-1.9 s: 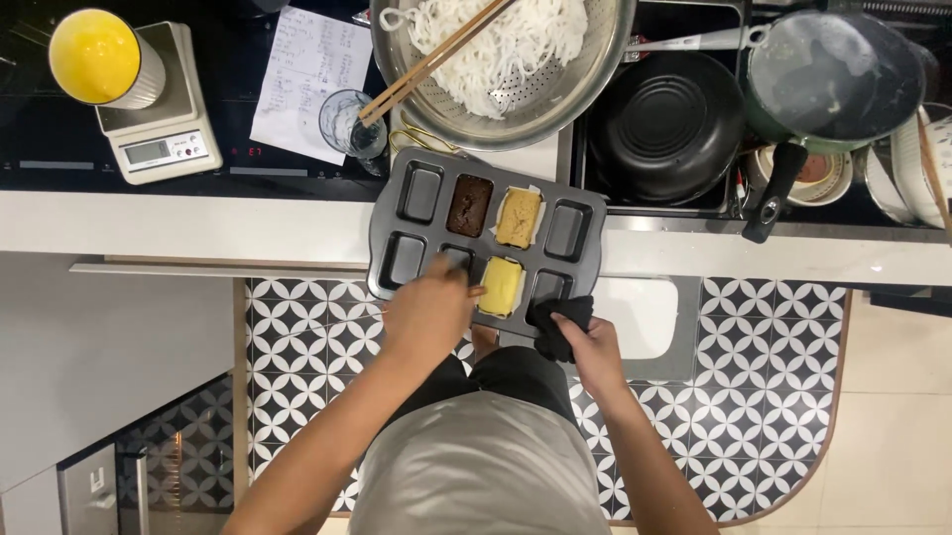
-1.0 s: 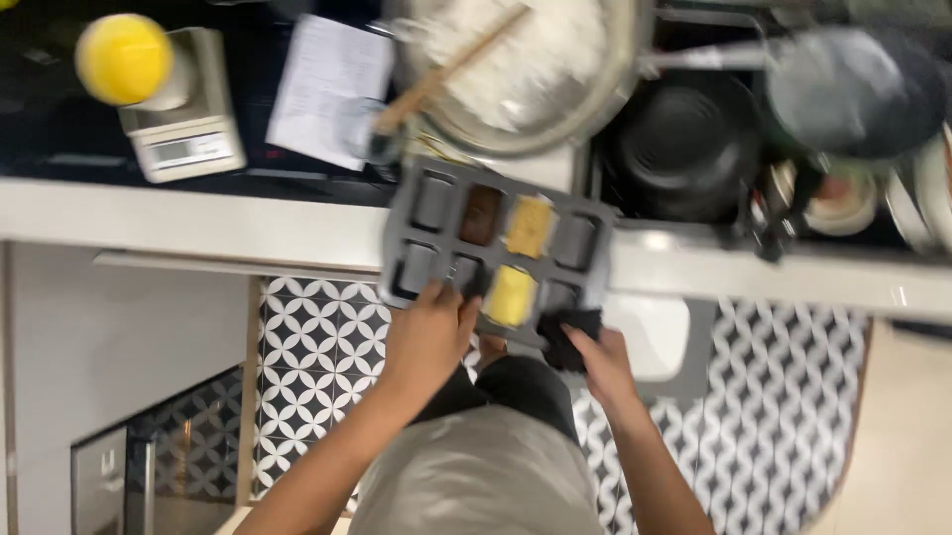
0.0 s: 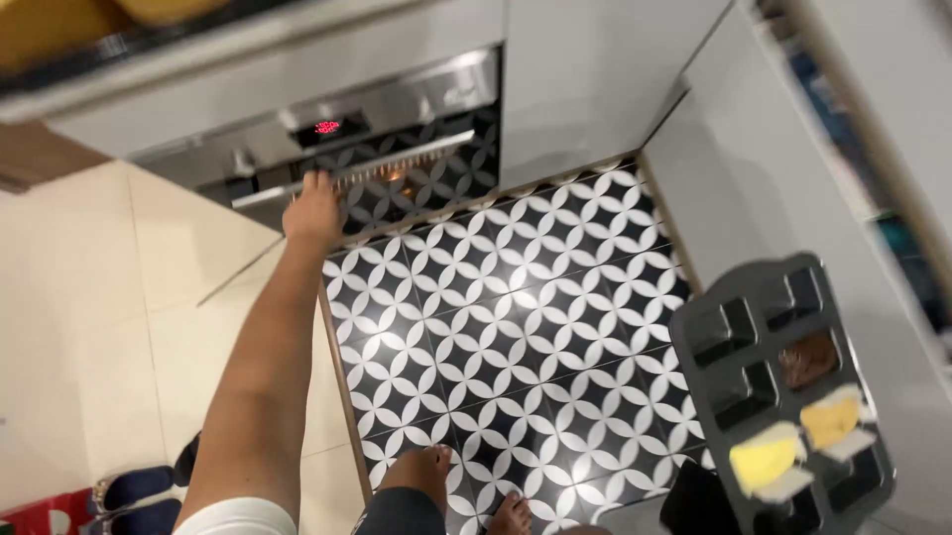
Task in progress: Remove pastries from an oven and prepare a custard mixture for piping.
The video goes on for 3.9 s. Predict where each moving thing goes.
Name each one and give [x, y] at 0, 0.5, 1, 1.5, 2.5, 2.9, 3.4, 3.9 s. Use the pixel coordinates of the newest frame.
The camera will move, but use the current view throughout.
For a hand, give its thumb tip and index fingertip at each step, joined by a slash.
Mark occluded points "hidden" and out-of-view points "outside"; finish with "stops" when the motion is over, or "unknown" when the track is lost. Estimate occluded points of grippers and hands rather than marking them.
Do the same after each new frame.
gray mini loaf pan: [818, 366] [686, 304] [661, 299] [628, 300] [631, 283] stops
black cloth: [844, 508] [654, 403] [672, 371] [686, 335] [697, 291] stops
yellow pastry in parchment: [784, 392] [676, 326] [652, 315] [632, 320] [631, 307] [644, 296] [538, 253] [376, 163]
golden-brown pastry in parchment: [837, 367] [716, 301] [685, 292] [644, 290] [641, 280] stops
oven door: [372, 178] [399, 233] [427, 282] stops
long knife with wooden handle: [250, 267] [331, 354] hidden hidden [503, 348] [503, 348] hidden hidden
left hand: [337, 207]/[324, 176] [394, 307]/[385, 284] [432, 404]/[423, 403] unknown

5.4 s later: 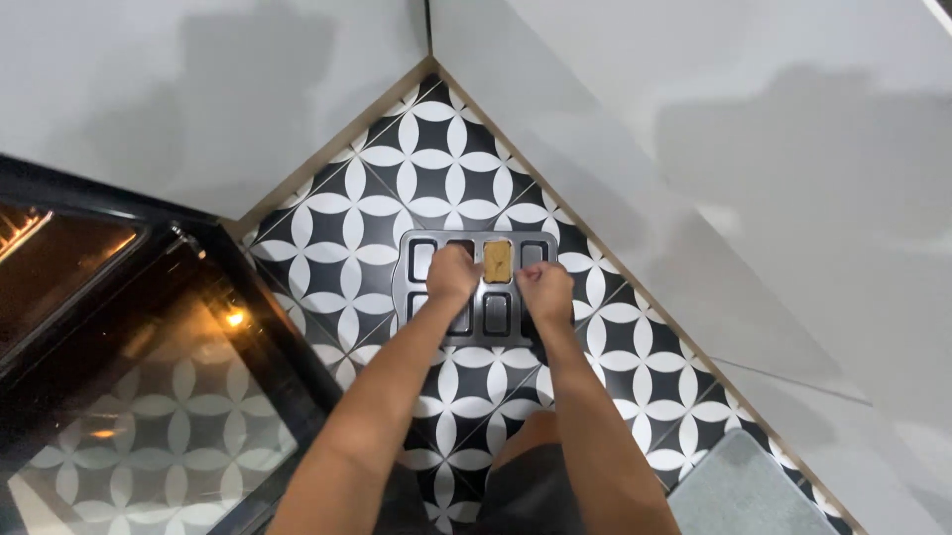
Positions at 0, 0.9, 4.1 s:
oven door: [149, 409] [149, 409] outside
left hand: [479, 268]/[470, 268] [475, 263]/[473, 264] outside
right hand: [519, 270]/[526, 270] [526, 259]/[529, 260] [458, 296]/[480, 283]

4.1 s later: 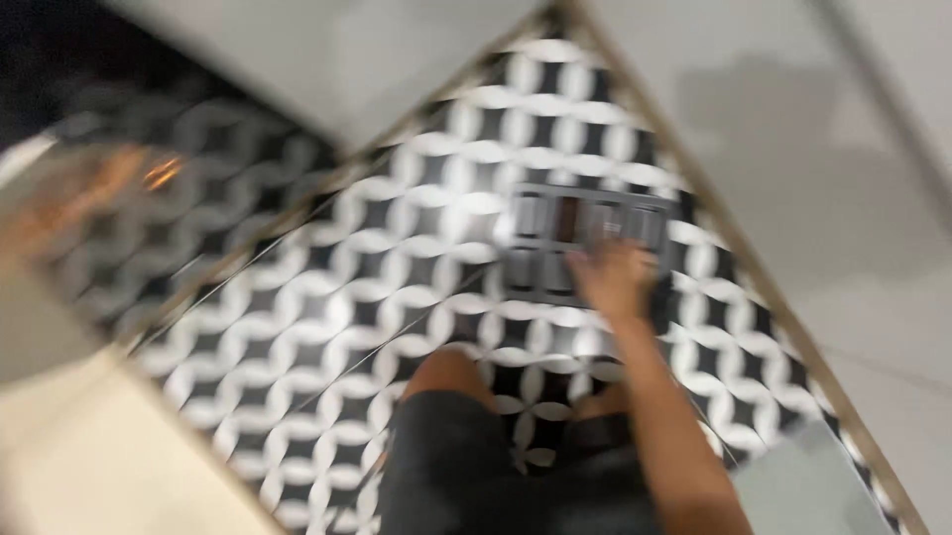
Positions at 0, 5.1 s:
gray mini loaf pan: [586, 245] outside
black cloth: [660, 302] outside
right hand: [584, 260]/[607, 250] outside

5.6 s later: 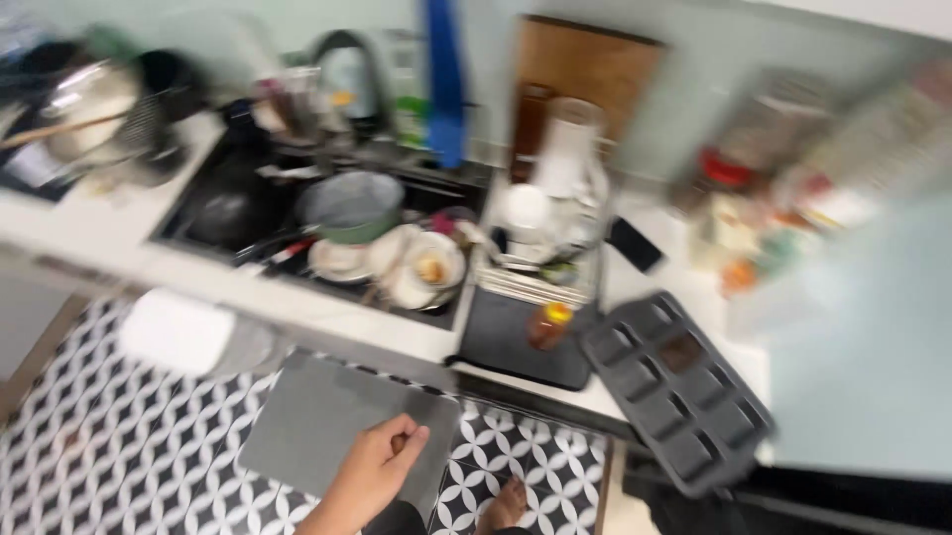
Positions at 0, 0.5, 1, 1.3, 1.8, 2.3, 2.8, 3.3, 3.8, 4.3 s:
black cloth: [497, 466] [362, 430] [110, 335] [56, 280] [21, 307] outside outside outside outside outside
left hand: [423, 431]/[414, 450] outside outside outside outside outside outside outside outside outside

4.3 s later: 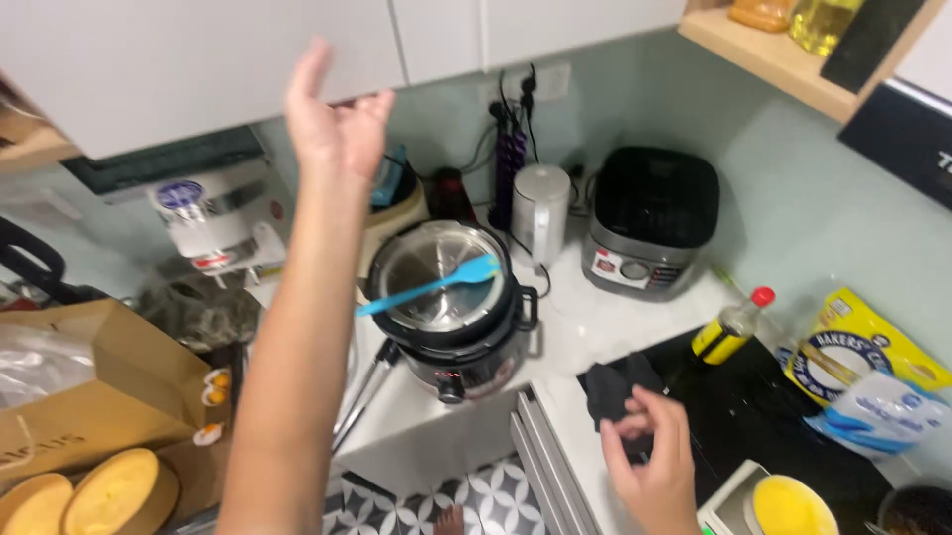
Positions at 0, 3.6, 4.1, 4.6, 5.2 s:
white cabinet door: [208, 67] outside hidden hidden hidden
clear plastic piping bag: hidden hidden [310, 252] [536, 514] outside
right hand: [607, 429]/[637, 394] outside [321, 172]/[323, 161] outside outside

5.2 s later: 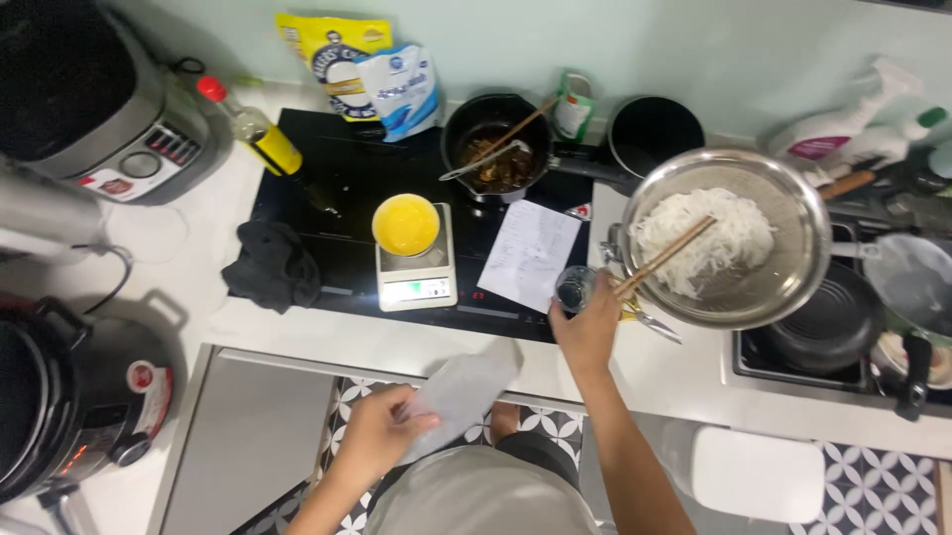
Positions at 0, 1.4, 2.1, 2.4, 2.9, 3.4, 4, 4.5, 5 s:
clear plastic piping bag: [458, 394] [468, 343] [583, 375] [553, 314] [547, 302] [536, 311] [530, 305] stops
clear drinking glass: [577, 290] [517, 300] [517, 300] [517, 300] [527, 309] [535, 316] [529, 309] stops
bowl of yellow custard: [406, 226] [406, 226] [406, 226] [406, 226] [406, 226] [406, 226] [406, 226] [405, 223] [402, 278]
blue silicone spatula: outside outside outside outside outside outside outside outside [168, 294]
left hand: [435, 422]/[427, 411] [429, 359]/[451, 304] [545, 432]/[597, 425] [516, 375]/[567, 325] [527, 321]/[541, 282] [513, 340]/[543, 285] [165, 343]/[161, 335] outside [201, 376]/[221, 304]
right hand: [554, 300]/[603, 270] [517, 343]/[556, 323] [579, 349]/[574, 326] [561, 371]/[563, 337] [556, 310]/[548, 306] [553, 337]/[555, 306] [416, 284]/[452, 210] [385, 259]/[404, 183] [385, 317]/[408, 223]

